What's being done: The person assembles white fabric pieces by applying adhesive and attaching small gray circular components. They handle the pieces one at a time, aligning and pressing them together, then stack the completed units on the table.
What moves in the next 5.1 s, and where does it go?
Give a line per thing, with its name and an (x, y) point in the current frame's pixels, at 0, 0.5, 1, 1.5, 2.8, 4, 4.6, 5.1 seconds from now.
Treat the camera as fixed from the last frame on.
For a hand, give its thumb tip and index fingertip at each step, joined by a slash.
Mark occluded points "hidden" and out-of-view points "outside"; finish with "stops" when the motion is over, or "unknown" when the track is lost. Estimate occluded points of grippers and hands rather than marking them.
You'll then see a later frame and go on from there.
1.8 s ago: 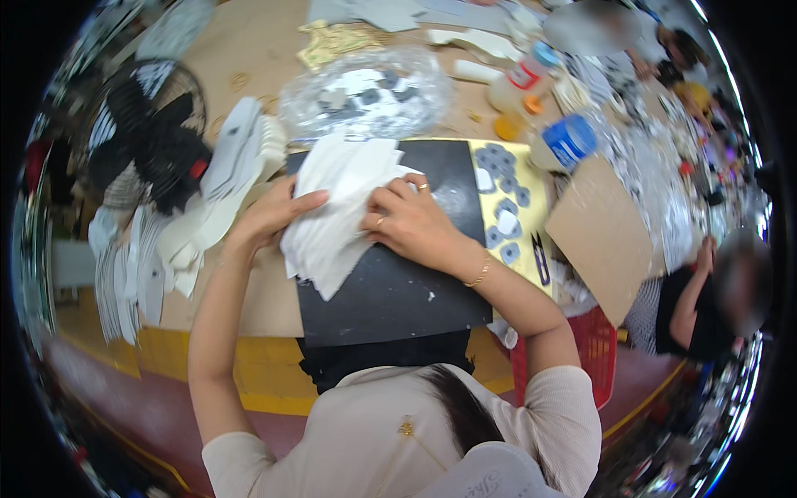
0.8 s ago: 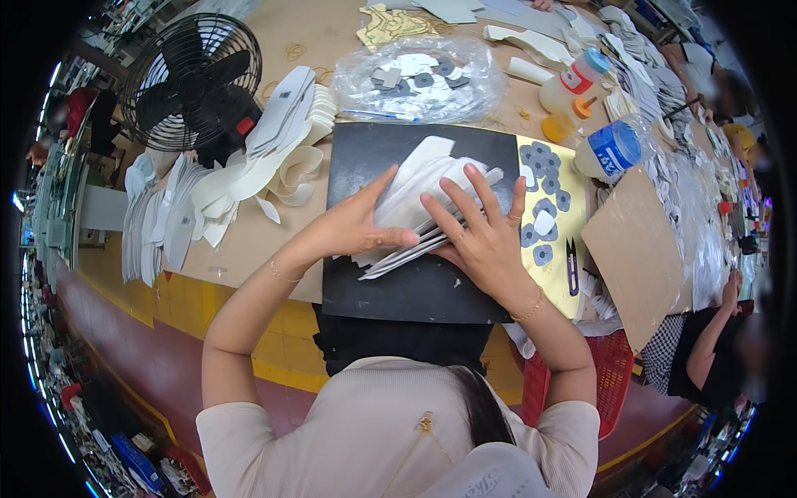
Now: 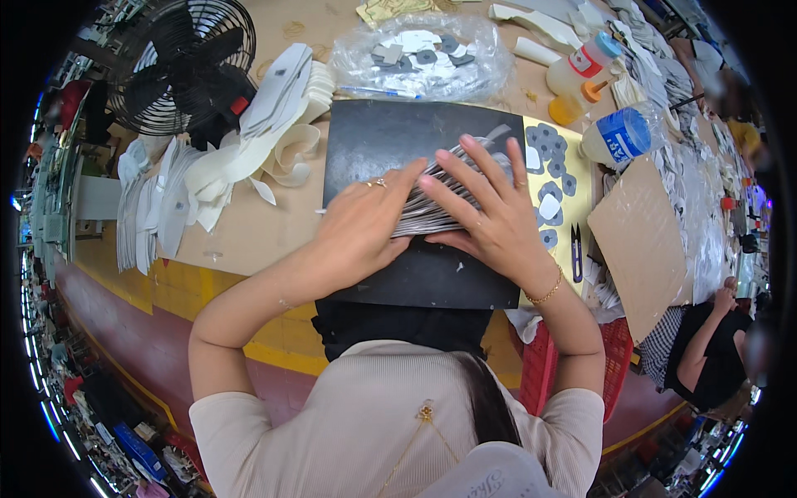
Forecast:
stack of white fabric pieces: (438, 197) (423, 201) (417, 234) (416, 229) (377, 198) (403, 227) (403, 228) (397, 265)
white fabric piece with gray emblem: hidden hidden hidden hidden (389, 198) (419, 227) (419, 232) (432, 272)
left hand: (405, 234)/(417, 162) (401, 251)/(394, 170) (390, 269)/(388, 194) (386, 277)/(380, 194) (350, 221)/(385, 188) (390, 248)/(401, 205) (395, 250)/(404, 201) (398, 273)/(428, 240)
right hand: (439, 236)/(418, 175) (451, 262)/(448, 158) (461, 270)/(461, 170) (448, 289)/(456, 186) (408, 293)/(406, 252) (437, 244)/(452, 230) (450, 245)/(456, 245) (525, 280)/(531, 282)

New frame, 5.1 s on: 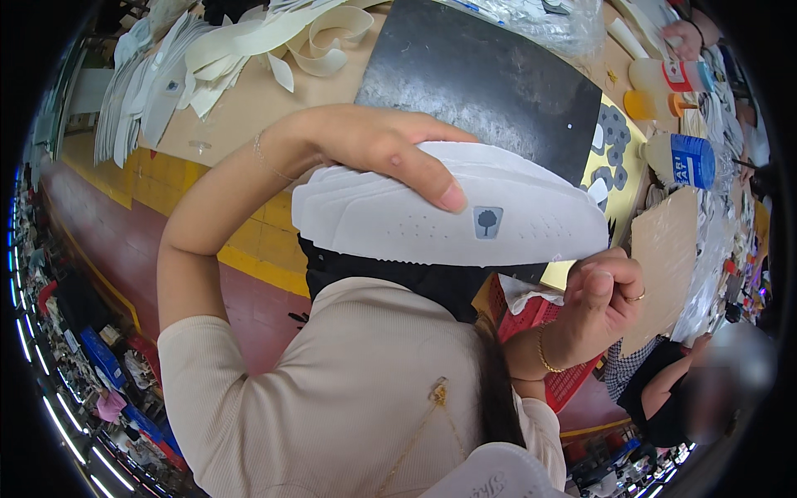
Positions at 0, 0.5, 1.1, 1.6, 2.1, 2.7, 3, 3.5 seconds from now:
stack of white fabric pieces: (451, 202) (457, 207) (478, 102) (491, 96) stops
white fabric piece with gray emblem: (486, 222) (495, 230) (506, 115) (510, 105) (509, 114) (522, 198) (529, 216) (533, 233)
left hand: (454, 213)/(481, 181) (464, 220)/(487, 190) (491, 104)/(506, 57) (481, 119)/(487, 73) (481, 121)/(492, 81) (509, 202)/(483, 186) (512, 217)/(486, 199) (503, 245)/(494, 220)
right hand: (593, 271)/(588, 272) (618, 272)/(622, 263) (554, 141)/(581, 121) (522, 127)/(548, 96) (525, 127)/(549, 107) (551, 217)/(538, 198) (543, 237)/(547, 229) (543, 250)/(553, 238)

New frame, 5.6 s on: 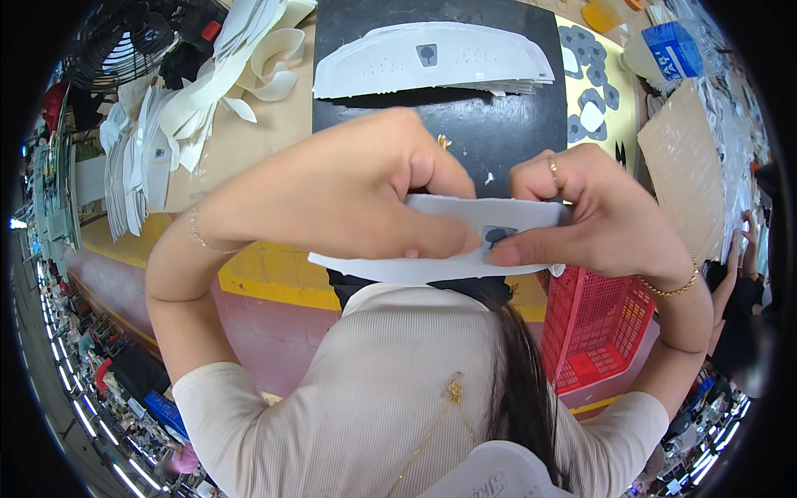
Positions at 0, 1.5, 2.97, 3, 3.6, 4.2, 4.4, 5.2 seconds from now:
white fabric piece with gray emblem: (496, 239) (431, 158) hidden hidden hidden hidden hidden hidden
white fabric piece with gray emblem: (430, 55) (420, 50) (407, 150) stops
white fabric piece with gray emblem: hidden hidden (417, 55) (418, 56) (430, 97) (454, 137) (457, 140) (468, 160)
left hand: (456, 240)/(437, 238) (388, 83)/(367, 44) (379, 80)/(357, 47) (379, 79)/(356, 48) (376, 92)/(382, 70) (417, 143)/(415, 142) (418, 145)/(414, 145) (430, 169)/(414, 172)
right hand: (503, 270)/(520, 240) (470, 70)/(484, 31) (472, 74)/(489, 31) (473, 74)/(490, 31) (515, 77)/(518, 59) (560, 123)/(565, 93) (562, 127)/(573, 97) (491, 178)/(508, 158)

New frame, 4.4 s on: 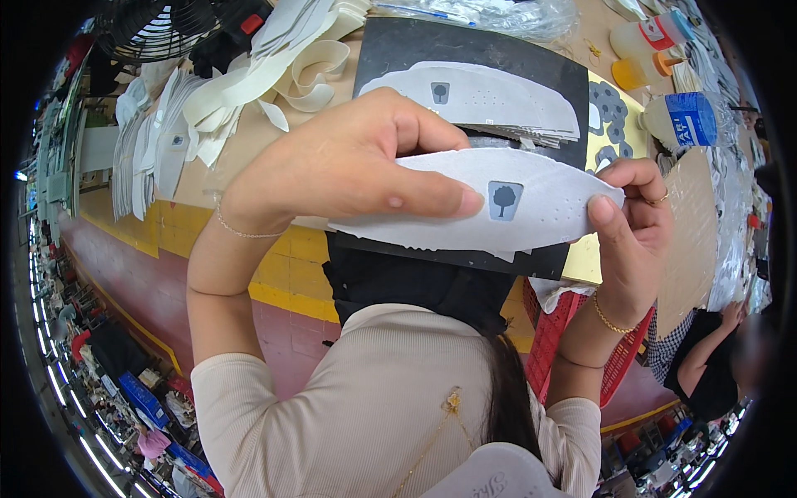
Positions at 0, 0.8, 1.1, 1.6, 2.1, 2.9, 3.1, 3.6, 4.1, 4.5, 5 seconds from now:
white fabric piece with gray emblem: (501, 200) (508, 221) (510, 229) (515, 242) (509, 249) (506, 250) (503, 254) (477, 237) (467, 184) (467, 184) hidden
white fabric piece with gray emblem: (446, 93) (446, 93) (446, 93) (446, 93) (446, 93) (446, 93) (446, 93) (446, 93) (442, 95) (446, 106) (496, 200)
left hand: (473, 205)/(461, 199) (480, 229)/(460, 225) (485, 237)/(467, 237) (476, 253)/(465, 246) (480, 251)/(476, 248) (476, 254)/(477, 247) (473, 257)/(473, 254) (451, 249)/(453, 219) (420, 113)/(408, 71) (424, 120)/(413, 96) (474, 195)/(464, 183)
right hand: (593, 203)/(604, 174) (527, 241)/(540, 221) (526, 247)/(540, 230) (534, 256)/(547, 239) (521, 269)/(530, 247) (520, 274)/(525, 251) (523, 283)/(523, 255) (488, 269)/(495, 233) (500, 121)/(516, 75) (514, 121)/(528, 102) (573, 211)/(553, 161)

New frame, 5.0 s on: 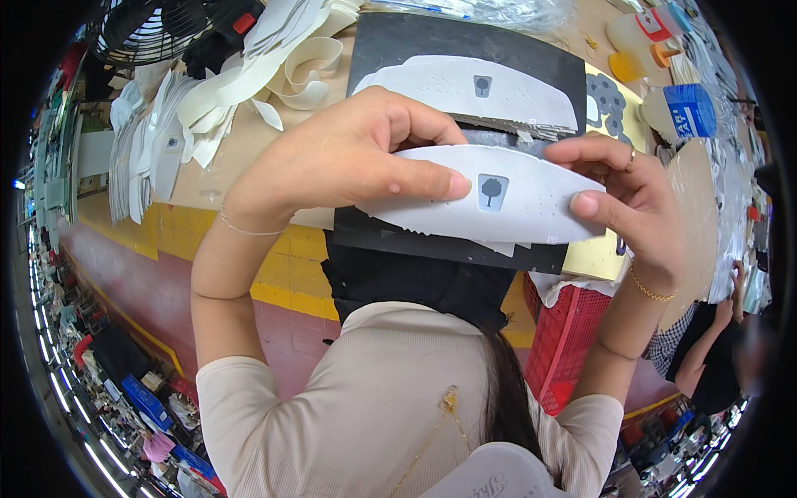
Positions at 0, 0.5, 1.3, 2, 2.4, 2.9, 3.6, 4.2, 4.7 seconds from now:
white fabric piece with gray emblem: (491, 193) (517, 228) (448, 201) (454, 209) (454, 209) (454, 209) (454, 209) hidden hidden
white fabric piece with gray emblem: (479, 86) (479, 86) (479, 86) (479, 86) (479, 95) (500, 165) (473, 231) (453, 211) (453, 211)
white fabric piece with gray emblem: hidden hidden hidden hidden hidden (493, 89) (493, 89) (491, 90) (495, 118)
left hand: (469, 189)/(459, 177) (487, 217)/(481, 200) (416, 222)/(431, 154) (446, 124)/(440, 66) (454, 95)/(450, 64) (484, 163)/(459, 155) (454, 231)/(439, 217) (449, 109)/(436, 66) (445, 123)/(434, 101)
right hand: (570, 203)/(549, 152) (534, 242)/(528, 222) (474, 243)/(483, 165) (513, 115)/(527, 71) (508, 108)/(521, 80) (536, 168)/(524, 140) (496, 239)/(505, 226) (523, 107)/(533, 71) (531, 136)/(541, 120)

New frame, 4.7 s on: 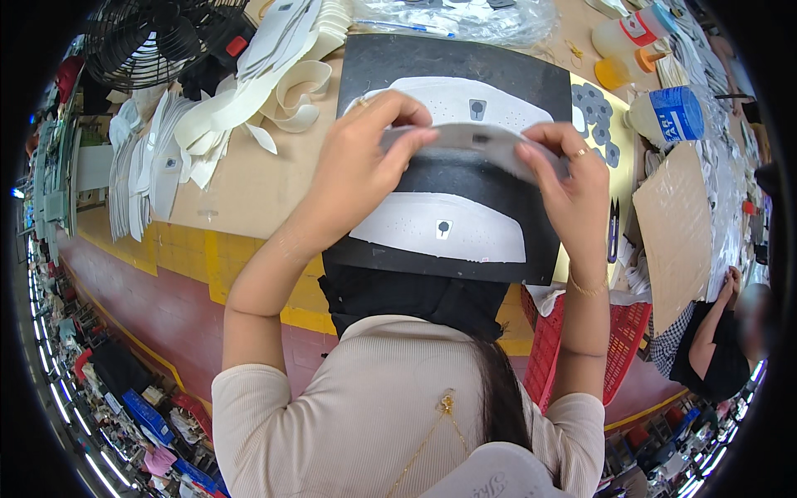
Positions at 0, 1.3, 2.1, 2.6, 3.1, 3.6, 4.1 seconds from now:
white fabric piece with gray emblem: hidden (447, 107) (454, 126) (439, 250) stops
white fabric piece with gray emblem: hidden hidden (467, 106) (468, 109) (477, 140) (493, 202) (493, 211)
left hand: (432, 144)/(421, 123) (404, 150)/(394, 127) (411, 136)/(397, 113) (421, 121)/(409, 88) (429, 132)/(408, 125) (418, 193)/(390, 157) (417, 203)/(389, 169)
right hand: (517, 153)/(527, 136) (518, 171)/(525, 155) (516, 138)/(530, 125) (522, 133)/(534, 98) (545, 146)/(547, 136) (588, 201)/(592, 178) (590, 213)/(593, 184)

